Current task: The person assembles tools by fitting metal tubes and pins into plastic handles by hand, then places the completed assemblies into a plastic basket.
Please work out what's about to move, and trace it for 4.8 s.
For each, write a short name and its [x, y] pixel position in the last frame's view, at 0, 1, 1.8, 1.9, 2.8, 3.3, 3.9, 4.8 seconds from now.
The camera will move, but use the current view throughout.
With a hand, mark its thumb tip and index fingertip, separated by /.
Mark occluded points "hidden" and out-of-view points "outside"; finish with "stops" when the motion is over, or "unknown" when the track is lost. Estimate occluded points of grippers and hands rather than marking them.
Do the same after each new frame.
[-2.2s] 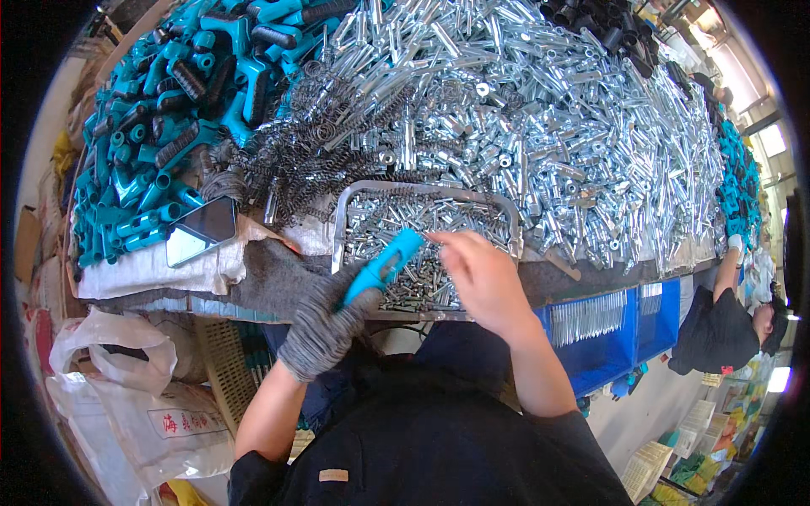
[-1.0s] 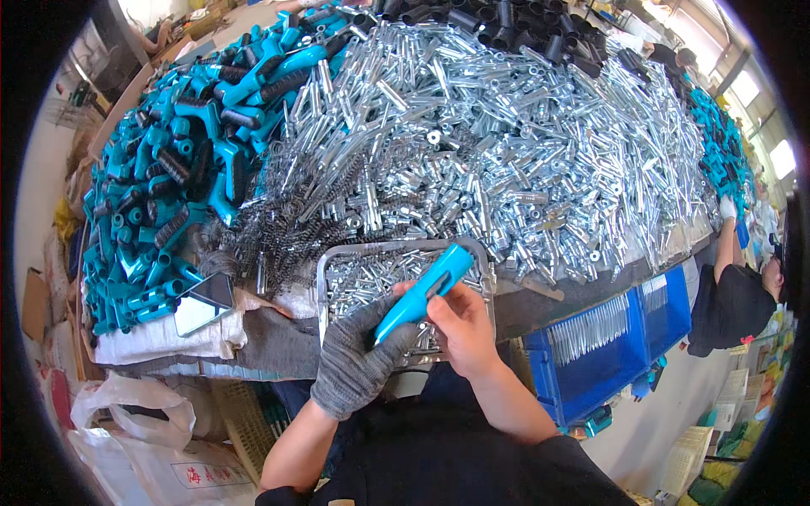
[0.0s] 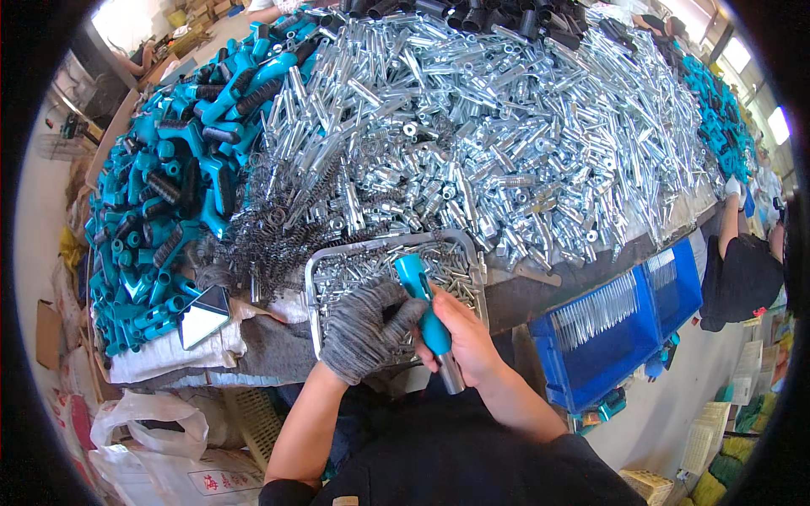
teal sleeve with metal barrel: [429, 319] [451, 309] [441, 310] [441, 308] [498, 273] [490, 274] [417, 366] [478, 325]
black plastic sleeve: hidden hidden hidden hidden hidden [439, 13] [454, 99] [469, 285]
left hand: [415, 303]/[405, 304] [394, 301]/[392, 288] [427, 300]/[430, 269] [426, 295]/[428, 260] [479, 89]/[459, 56] [460, 19]/[448, 4] [394, 381]/[389, 350] [343, 161]/[316, 163]
right hand: [440, 296]/[415, 285] [466, 279]/[427, 283] [459, 282]/[405, 267] [461, 278]/[407, 265] [511, 261]/[484, 269] [500, 266]/[474, 271] [410, 375]/[404, 377] [481, 288]/[455, 298]

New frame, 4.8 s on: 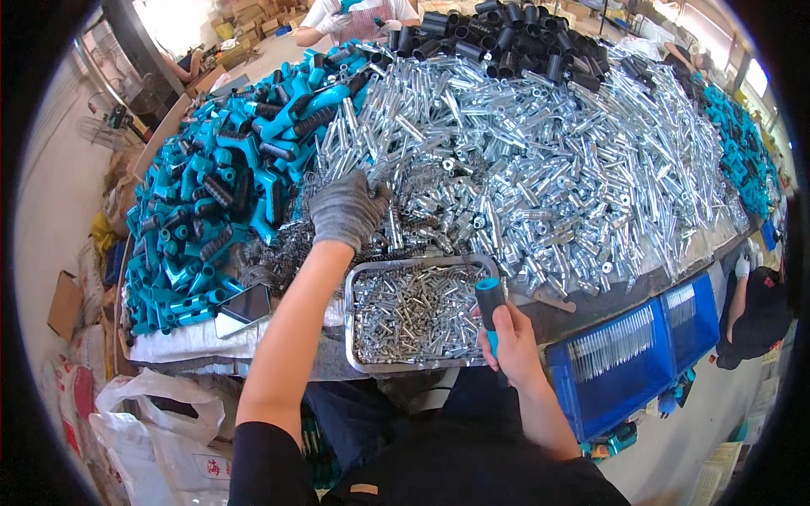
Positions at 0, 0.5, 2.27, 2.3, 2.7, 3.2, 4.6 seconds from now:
teal sleeve with metal barrel: [495, 339] [521, 334] [463, 347] [461, 350] [469, 338] [455, 371] [459, 384]
black plastic sleeve: [490, 304] [524, 297] [438, 329] [436, 331] [448, 315] [436, 335] [441, 357]
teal pistol handle with black grip: [218, 242] [218, 242] [368, 263] [373, 265] [392, 261] [393, 262] [394, 288]
left hand: [388, 188]/[364, 188] [468, 248]/[473, 236] [364, 266]/[351, 251] [370, 271]/[355, 252] [410, 275]/[371, 230] [413, 288]/[375, 244] [430, 194]/[441, 200]
right hand: [500, 305]/[477, 315] [533, 295]/[505, 305] [430, 343]/[443, 326] [430, 345]/[443, 327] [438, 331]/[454, 317] [450, 327]/[425, 357] [457, 342]/[426, 363]

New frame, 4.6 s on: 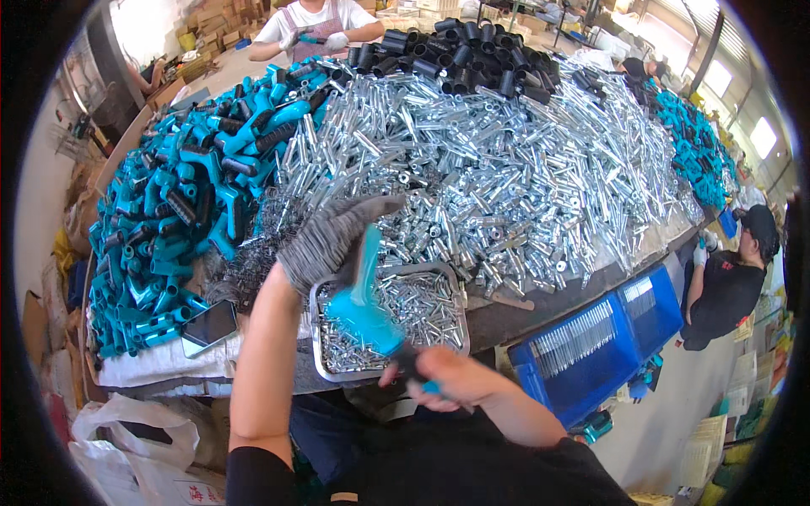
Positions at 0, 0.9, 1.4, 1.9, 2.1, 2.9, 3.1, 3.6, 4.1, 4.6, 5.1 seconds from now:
teal sleeve with metal barrel: [429, 385] [456, 352] [506, 311] [525, 310] [505, 310] [488, 327] [483, 335] [481, 342] [478, 342] [481, 343] [489, 342]
black plastic sleeve: [409, 361] [450, 315] [519, 274] [568, 324] [548, 322] [538, 325] [536, 335] [531, 333] [530, 334] [533, 329] [541, 328]
teal pistol handle with black grip: [358, 297] [429, 231] [526, 192] [614, 346] [600, 345] [596, 333] [598, 345] [589, 332] [591, 330] [598, 316] [604, 306]
threaded metal nozzle: hidden hidden hidden hidden hidden [413, 321] [410, 332] [403, 350] [391, 353] [412, 357] [418, 359]
left hand: [389, 204]/[397, 211] [400, 209]/[423, 206] [478, 227]/[456, 213] [418, 225]/[411, 209] [434, 234]/[421, 223] [392, 308]/[389, 305] [402, 329]/[398, 319] [408, 367]/[401, 335] [393, 365]/[394, 339] [399, 382]/[392, 352] [415, 388]/[405, 360]
right hand: [423, 345]/[395, 368] [479, 301]/[410, 340] [490, 308]/[478, 313] [536, 299]/[504, 287] [510, 297]/[478, 284] [460, 331]/[454, 311] [452, 340]/[446, 320] [457, 349]/[445, 331] [453, 347]/[443, 332] [455, 344]/[446, 336] [463, 342]/[454, 336]

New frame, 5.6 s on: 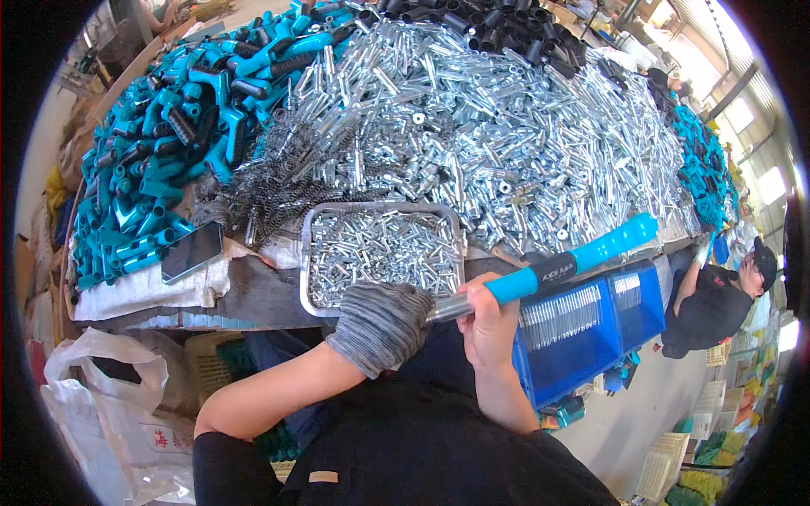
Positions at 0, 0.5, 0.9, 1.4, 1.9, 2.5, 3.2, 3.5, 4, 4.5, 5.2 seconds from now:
teal sleeve with metal barrel: [501, 291] [415, 344] hidden hidden hidden hidden [256, 380] hidden hidden hidden hidden
black plastic sleeve: [554, 269] [453, 344] hidden hidden hidden hidden [247, 391] hidden hidden hidden hidden
teal pistol handle with black grip: [620, 239] [503, 350] [411, 342] hidden hidden hidden [229, 401] [202, 410] [264, 457] hidden hidden
threaded metal nozzle: [394, 324] [380, 343] hidden hidden hidden hidden [266, 368] hidden hidden hidden hidden
left hand: [431, 331]/[412, 319] [381, 344]/[389, 333] [345, 322]/[342, 307] [338, 321]/[339, 314] [415, 345]/[418, 324] [425, 354]/[425, 336] [240, 407]/[238, 396] [208, 409]/[203, 414] [270, 441]/[266, 437] [285, 457]/[280, 465] [266, 298]/[245, 272]
right hand: [472, 285]/[468, 290] [526, 317]/[478, 332] [403, 351]/[414, 343] [378, 341]/[379, 324] [386, 353]/[388, 342] [371, 319]/[367, 319] [385, 312]/[372, 321] [402, 313]/[392, 321] [409, 317]/[403, 325] [381, 341]/[382, 344] [461, 125]/[462, 115]

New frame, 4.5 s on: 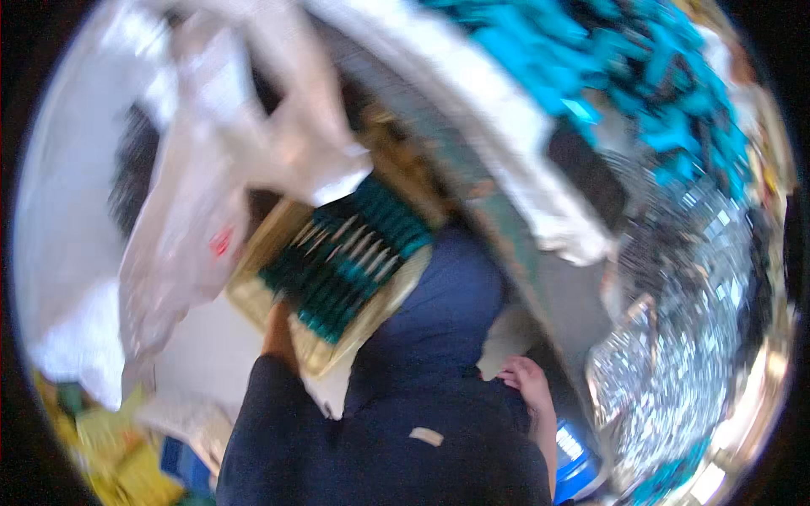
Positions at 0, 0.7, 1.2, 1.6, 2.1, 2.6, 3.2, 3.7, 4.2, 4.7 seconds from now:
wide metal tube: hidden hidden hidden hidden hidden hidden hidden [656, 350] [635, 389] [659, 369]
left hand: [277, 296]/[262, 294] [604, 335]/[621, 299] [592, 308]/[610, 292] [590, 310]/[605, 296] [593, 311]/[606, 299] [587, 311]/[600, 300] [588, 313]/[594, 307] [642, 385]/[658, 348] [628, 403]/[631, 381] [651, 383]/[656, 370]
right hand: [517, 361]/[508, 357] [695, 334]/[700, 329] [695, 319]/[694, 316] [685, 328]/[691, 323] [686, 313]/[683, 311] [711, 314]/[702, 321] [690, 307]/[684, 307] [686, 359]/[676, 353] [705, 375]/[699, 371] [673, 396]/[665, 353]

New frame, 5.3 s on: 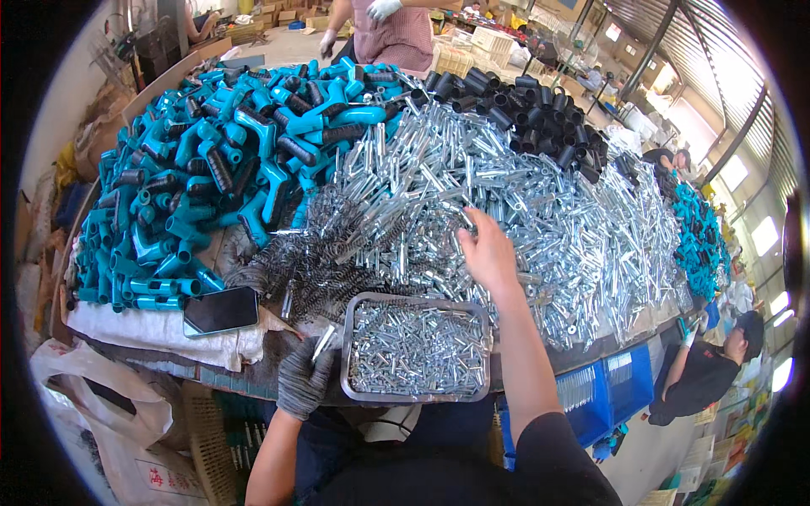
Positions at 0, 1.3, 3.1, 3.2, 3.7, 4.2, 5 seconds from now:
wide metal tube: [323, 344] [318, 339] [293, 335] [294, 332] [284, 330] [429, 375] [362, 362]
thin metal rod: hidden hidden hidden hidden hidden [472, 363] [474, 306]
left hand: [334, 357]/[327, 342] [326, 349]/[322, 341] [291, 351]/[299, 342] [288, 348]/[295, 339] [280, 352]/[284, 339] [444, 393]/[433, 378] [345, 375]/[350, 374]
right hand: [459, 230]/[465, 219] [437, 210]/[453, 202] [550, 403]/[555, 400] [557, 395]/[564, 392] [557, 397]/[559, 396] [475, 366]/[468, 360] [476, 309]/[479, 297]

